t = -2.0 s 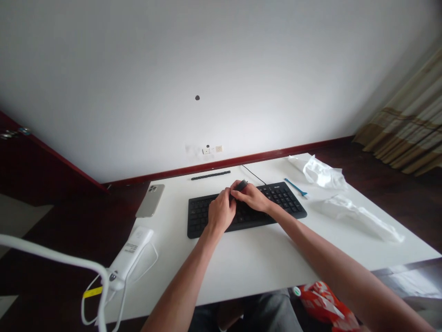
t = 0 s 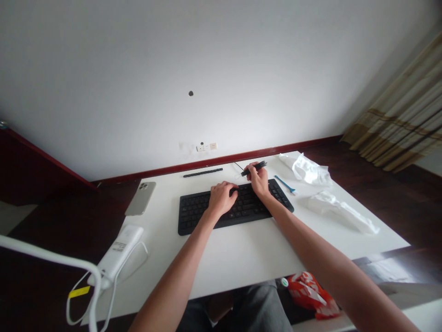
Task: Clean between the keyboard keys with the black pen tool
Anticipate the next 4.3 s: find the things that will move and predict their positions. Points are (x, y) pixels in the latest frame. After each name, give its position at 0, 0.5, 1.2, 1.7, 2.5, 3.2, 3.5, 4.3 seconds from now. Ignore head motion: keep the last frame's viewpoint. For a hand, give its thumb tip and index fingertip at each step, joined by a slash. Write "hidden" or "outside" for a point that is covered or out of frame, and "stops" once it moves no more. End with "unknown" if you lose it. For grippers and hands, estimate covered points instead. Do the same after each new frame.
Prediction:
right hand: (250, 165)/(247, 171) (249, 167)/(247, 174) (247, 169)/(245, 177) (243, 171)/(243, 181) (240, 182)/(240, 185) (240, 185)/(239, 183) (242, 190)/(240, 186) (238, 184)/(239, 183)

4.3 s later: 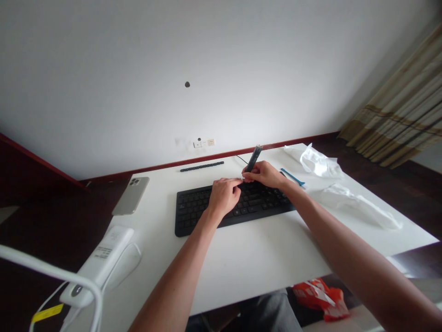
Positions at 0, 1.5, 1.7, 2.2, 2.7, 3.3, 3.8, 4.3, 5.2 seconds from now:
black pen-shaped cleaning tool: (253, 160) (216, 165) (216, 165) (210, 164) (209, 164) (210, 163) (213, 162) (238, 177) (249, 166)
small black keycap: hidden hidden hidden (239, 172) (227, 162) stops
left hand: (237, 187)/(247, 181) (219, 169)/(220, 170) (218, 170)/(220, 170) (213, 167)/(214, 168) (212, 166)/(214, 168) (213, 166)/(215, 169) (216, 167)/(217, 165) (236, 183)/(234, 176) (236, 184)/(235, 169)
right hand: (244, 176)/(244, 176) (244, 184)/(242, 184) (242, 182)/(237, 176) (241, 173)/(237, 171) (229, 163)/(226, 161) (229, 162)/(225, 159) (226, 160)/(223, 157) (237, 171)/(236, 176) (254, 161)/(252, 163)

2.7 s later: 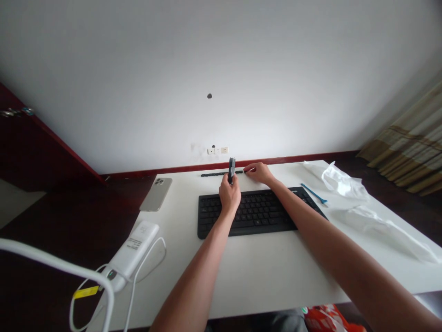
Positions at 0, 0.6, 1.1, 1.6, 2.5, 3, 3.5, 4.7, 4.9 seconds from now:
black pen-shaped cleaning tool: (231, 172) (232, 171) (236, 170) (261, 187) (272, 178) (287, 172) hidden (284, 176) (284, 176)
left hand: (235, 174)/(235, 176) (236, 174)/(236, 177) (239, 176)/(239, 173) (257, 192)/(255, 186) (258, 194)/(258, 179) (275, 208)/(276, 196) (274, 212)/(274, 184) (273, 208)/(270, 193) (273, 208)/(270, 193)
right hand: (248, 173)/(244, 170) (247, 172)/(243, 169) (248, 170)/(244, 166) (262, 181)/(259, 186) (279, 174)/(276, 175) (295, 162)/(284, 169) unknown

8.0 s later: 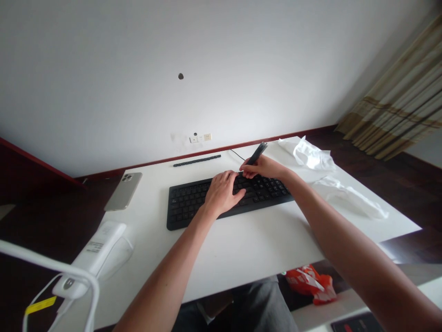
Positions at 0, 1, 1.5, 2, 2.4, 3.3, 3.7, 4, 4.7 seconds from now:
black pen-shaped cleaning tool: (255, 157) (253, 155) (254, 154) (249, 160) (248, 160) (253, 160) (254, 154) (253, 153) (246, 163)
left hand: (243, 189)/(241, 176) (243, 189)/(242, 176) (243, 189)/(242, 176) (243, 189)/(243, 177) (243, 190)/(243, 177) (243, 189)/(241, 174) (243, 189)/(242, 174) (243, 189)/(242, 173) (239, 181)/(233, 156)
right hand: (240, 169)/(242, 171) (239, 167)/(242, 169) (241, 167)/(245, 172) (240, 168)/(242, 176) (240, 165)/(241, 175) (239, 157)/(240, 171) (242, 149)/(241, 167) (241, 149)/(242, 166) (230, 169)/(235, 165)

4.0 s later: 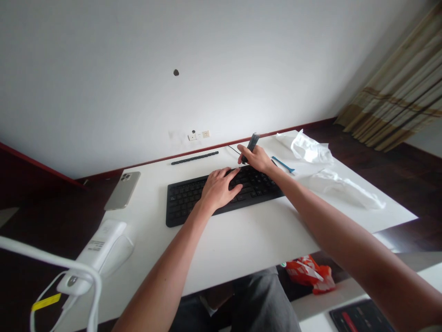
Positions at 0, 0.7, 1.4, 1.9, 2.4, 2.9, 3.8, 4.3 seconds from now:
black pen-shaped cleaning tool: (250, 148) (243, 159) (214, 159) (197, 154) (190, 156) (187, 155) stops
small black keycap: hidden hidden hidden (232, 164) (227, 158) (221, 152) stops
left hand: (241, 185)/(240, 169) (236, 176)/(229, 152) (219, 163)/(216, 172) (204, 157)/(206, 168) (197, 158)/(201, 167) stops
right hand: (237, 145)/(240, 162) (226, 165)/(232, 161) (238, 172)/(235, 172) (233, 164)/(231, 162) (229, 158)/(226, 159) (224, 151)/(220, 152) (224, 153)/(216, 146) (223, 154)/(216, 145)

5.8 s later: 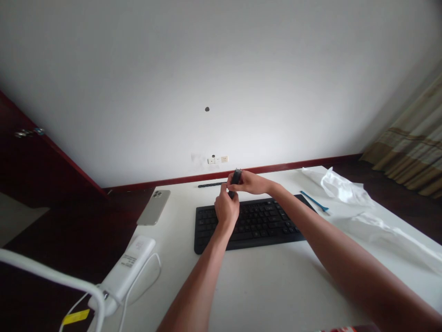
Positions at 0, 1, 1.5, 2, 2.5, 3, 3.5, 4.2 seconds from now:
black pen-shaped cleaning tool: (235, 183) (291, 176) (297, 180) (291, 184) (292, 184) (292, 185) stops
left hand: (235, 194)/(232, 185) (252, 203)/(249, 190) (289, 232)/(281, 204) (287, 232)/(279, 201) (288, 228)/(275, 202) (286, 224)/(274, 201) (279, 219)/(272, 202) (274, 215)/(273, 202)
right hand: (228, 189)/(231, 189) (282, 173)/(281, 176) (291, 174)/(291, 183) (282, 181)/(284, 188) (282, 184)/(280, 191) (283, 187)/(279, 192) (285, 188)/(279, 191) (283, 200)/(276, 195)

